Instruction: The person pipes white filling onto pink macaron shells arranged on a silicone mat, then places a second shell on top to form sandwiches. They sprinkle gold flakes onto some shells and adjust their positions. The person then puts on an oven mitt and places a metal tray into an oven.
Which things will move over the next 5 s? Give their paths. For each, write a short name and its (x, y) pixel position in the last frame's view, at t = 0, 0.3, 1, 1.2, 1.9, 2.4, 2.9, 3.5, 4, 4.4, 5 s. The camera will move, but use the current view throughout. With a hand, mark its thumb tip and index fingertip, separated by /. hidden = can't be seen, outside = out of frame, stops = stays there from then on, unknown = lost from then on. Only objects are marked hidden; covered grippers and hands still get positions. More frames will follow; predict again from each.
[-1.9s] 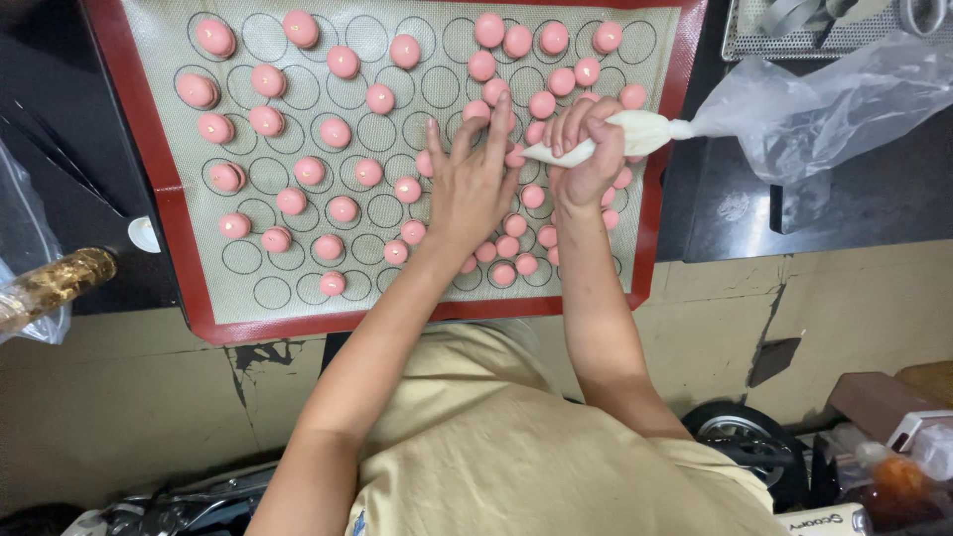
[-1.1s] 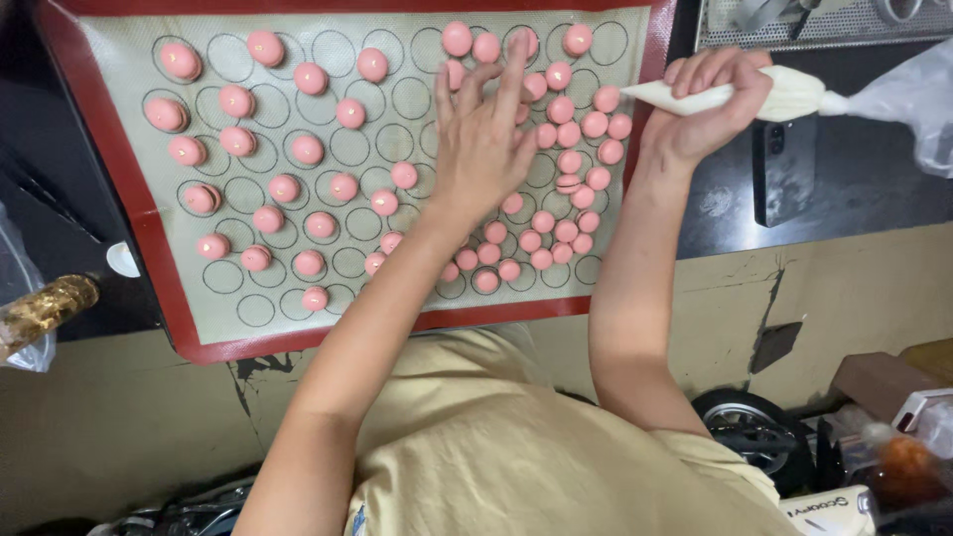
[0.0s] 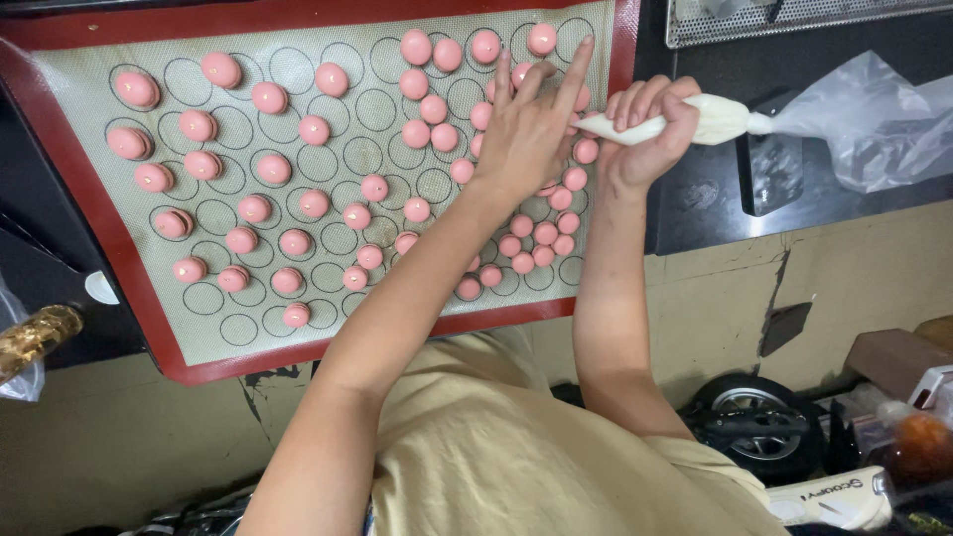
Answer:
piping bag with white filling: (722, 119) (723, 123) (773, 136) (736, 138) (692, 149) stops
pink macaron: (415, 134) (415, 134) (415, 134) (415, 134) (415, 134) (415, 134) (415, 134) (415, 134) (415, 134) (433, 141) (460, 152)
left hand: (569, 131)/(584, 39) (568, 127)/(581, 41) (565, 137)/(580, 48) (542, 174)/(538, 117) (506, 326)/(497, 224) (496, 347)/(478, 252) (484, 356)/(469, 256) (483, 359)/(465, 258) (429, 313)/(398, 234) (473, 113)/(448, 30) (486, 156)/(438, 74)
right hand: (675, 93)/(662, 112) (679, 95)/(667, 115) (734, 107)/(711, 130) (700, 152)/(698, 153) (510, 247)/(520, 241) (504, 253)/(505, 253) (501, 253)/(506, 247) (499, 245)/(503, 240) (513, 170)/(509, 170) (503, 107)/(503, 96) (521, 148)/(542, 133)

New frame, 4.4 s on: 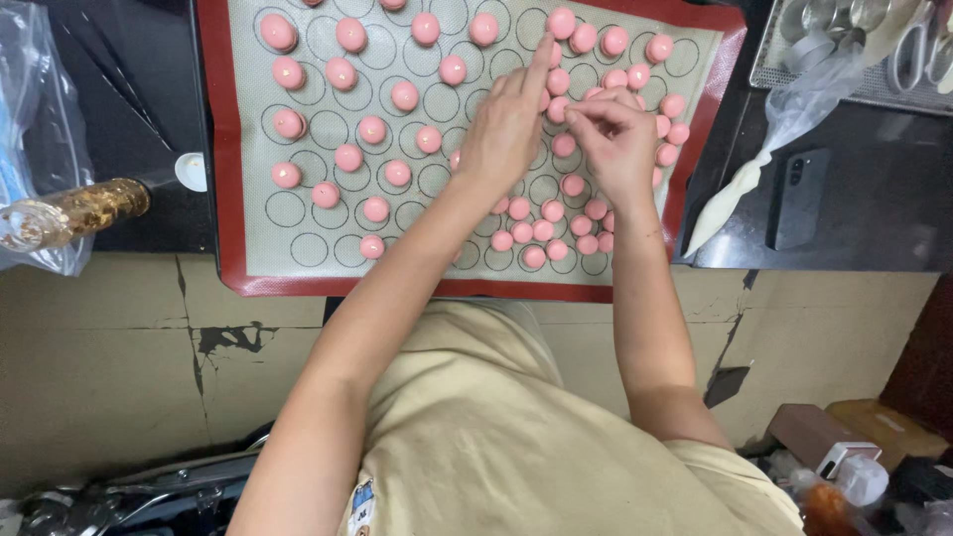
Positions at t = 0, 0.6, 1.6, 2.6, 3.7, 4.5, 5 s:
pink macaron: (551, 110) (572, 126) (596, 141) (602, 149) (608, 163) (602, 167) (602, 168)
left hand: (534, 114)/(542, 32) (571, 144)/(573, 52) (580, 159)/(604, 85) (579, 178)/(603, 148) (591, 192)/(610, 154) (586, 197)/(602, 162) (594, 193)/(596, 165)
right hand: (566, 115)/(569, 105) (596, 146)/(620, 136) (600, 148)/(638, 140) (608, 158)/(647, 150) (628, 168)/(659, 165) (630, 168)/(649, 164) (627, 169)/(649, 163)

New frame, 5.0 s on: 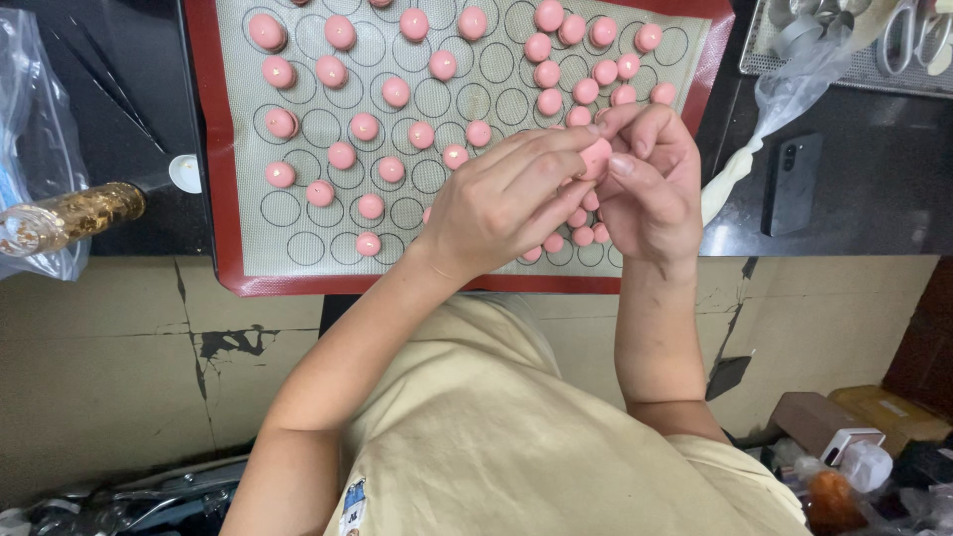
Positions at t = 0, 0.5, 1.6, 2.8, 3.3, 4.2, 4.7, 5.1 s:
pink macaron: (594, 158) (595, 164) (510, 97) (517, 96) (517, 96) (517, 96) hidden hidden
left hand: (587, 184)/(588, 155) (582, 188)/(591, 156) (501, 133)/(503, 91) (231, 249)/(236, 244) (210, 221)/(205, 215) (203, 227)/(201, 240) (193, 331)/(189, 330) (79, 413)/(70, 404)
right hand: (620, 159)/(641, 152) (626, 158)/(638, 157) (666, 162)/(635, 160) (271, 154)/(269, 147) (268, 129)/(285, 129) (356, 69)/(350, 89) (193, 180)/(157, 185) outside

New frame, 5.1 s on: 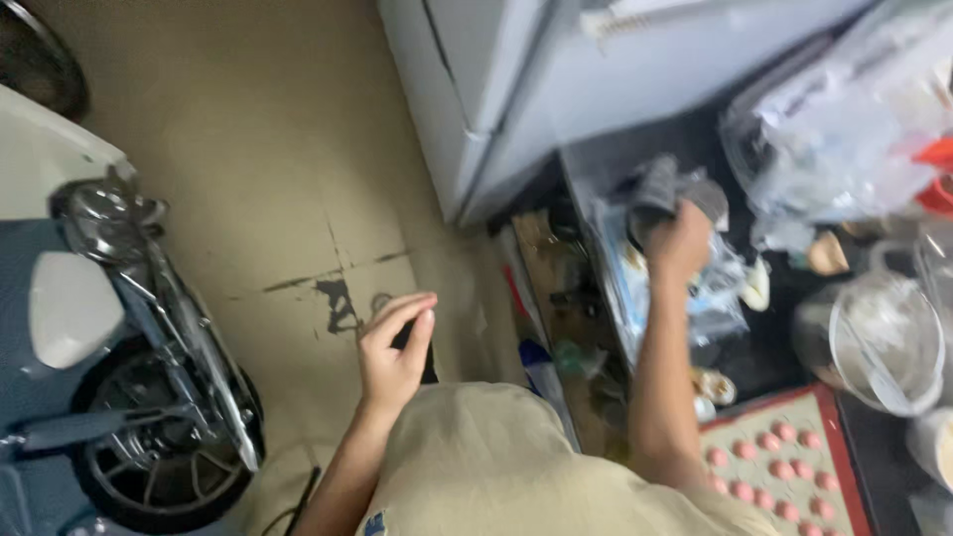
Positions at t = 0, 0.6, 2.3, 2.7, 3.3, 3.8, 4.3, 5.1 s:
gray checked oven mitt: (670, 201) (250, 40) outside outside outside outside outside outside
left hand: (430, 317)/(431, 306) (324, 121)/(313, 131) outside unknown
right hand: (677, 211)/(680, 193) (344, 95)/(354, 71) outside outside outside outside outside outside

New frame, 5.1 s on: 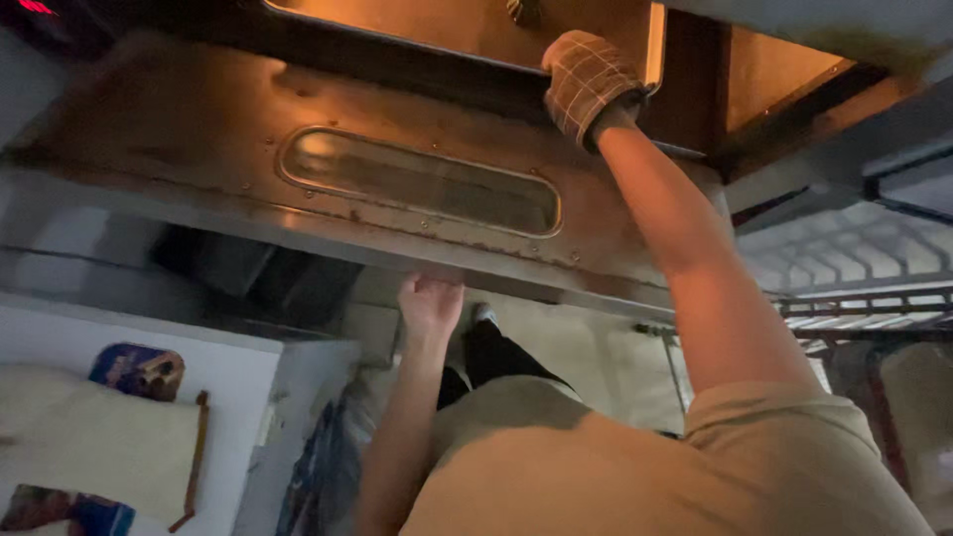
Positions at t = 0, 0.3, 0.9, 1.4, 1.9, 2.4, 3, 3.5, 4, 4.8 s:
gray checked oven mitt: (590, 85) (617, 203) (588, 103) (651, 82) (591, 127) (650, 198) (698, 284) (649, 142) (579, 61) (572, 206)
steel oven door with window: (410, 179) (409, 207) (408, 230) (407, 237) (407, 239) (408, 236) (375, 241) (393, 237) (405, 238) (402, 228)
metal baking tray: (462, 27) (473, 86) (462, 102) (462, 102) (462, 102) (462, 102) (462, 102) (462, 102) (462, 102) (472, 98)
small fluted metal tart mold: (521, 10) (521, 10) (526, 99) (536, 128) (518, 130) (518, 118) stops
small golden baked cookie: hidden hidden hidden (542, 118) (525, 125) (594, 161) (632, 246) (578, 121) (548, 162) (502, 225)
left hand: (418, 254)/(428, 236) (415, 266)/(431, 248) (401, 283)/(424, 261) (463, 296)/(440, 271) (459, 296)/(441, 274) (460, 301)/(439, 276) (373, 291)/(404, 271) (386, 311)/(404, 289) (405, 315)/(420, 293) (427, 290)/(426, 269)
right hand: (560, 80)/(559, 70) (565, 205)/(573, 178) (529, 125)/(519, 95) (578, 67)/(597, 38) (520, 132)/(522, 111) (583, 163)/(563, 159) (634, 241)/(626, 210) (578, 116)/(574, 100) (534, 60)/(531, 43) (510, 223)/(496, 209)

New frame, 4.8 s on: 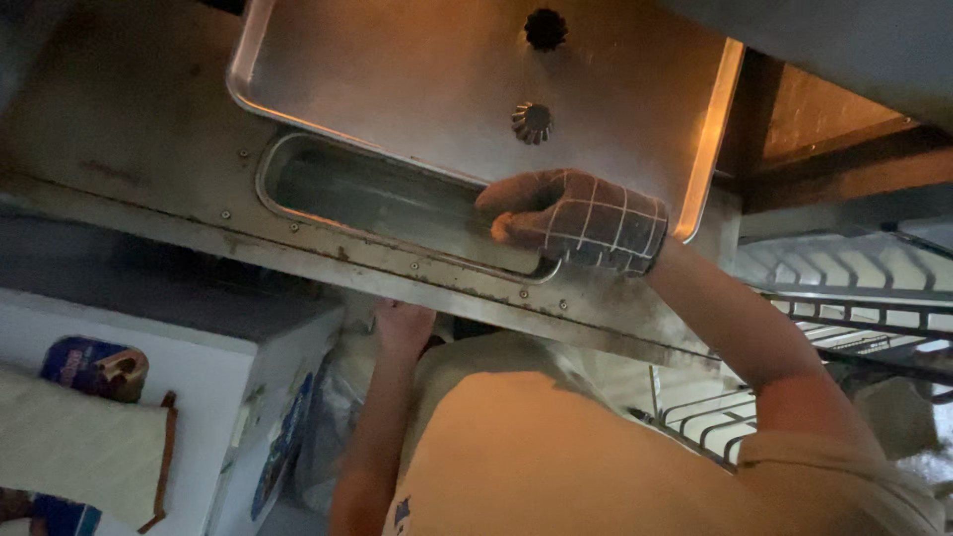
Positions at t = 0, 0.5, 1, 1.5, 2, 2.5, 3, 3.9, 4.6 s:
gray checked oven mitt: (581, 219) (607, 147) (940, 414) (861, 526) outside outside outside outside outside
steel oven door with window: (395, 208) (409, 195) (439, 120) (470, 73) hidden hidden hidden hidden hidden
metal baking tray: (484, 92) (570, 34) (506, 24) hidden hidden hidden hidden hidden hidden
small golden baked cookie: (503, 226) (530, 112) (688, 265) (909, 480) outside outside outside outside outside
left hand: (417, 279)/(418, 255) (431, 269)/(433, 250) (442, 221)/(433, 197) (301, 93)/(307, 81) (622, 368)/(623, 372) (626, 475)/(614, 469) (674, 522)/(673, 518) (838, 446)/(823, 436) (936, 407)/(922, 397)
right hand: (512, 231)/(499, 210) (537, 131)/(525, 107) outside (940, 516)/outside outside outside outside outside outside

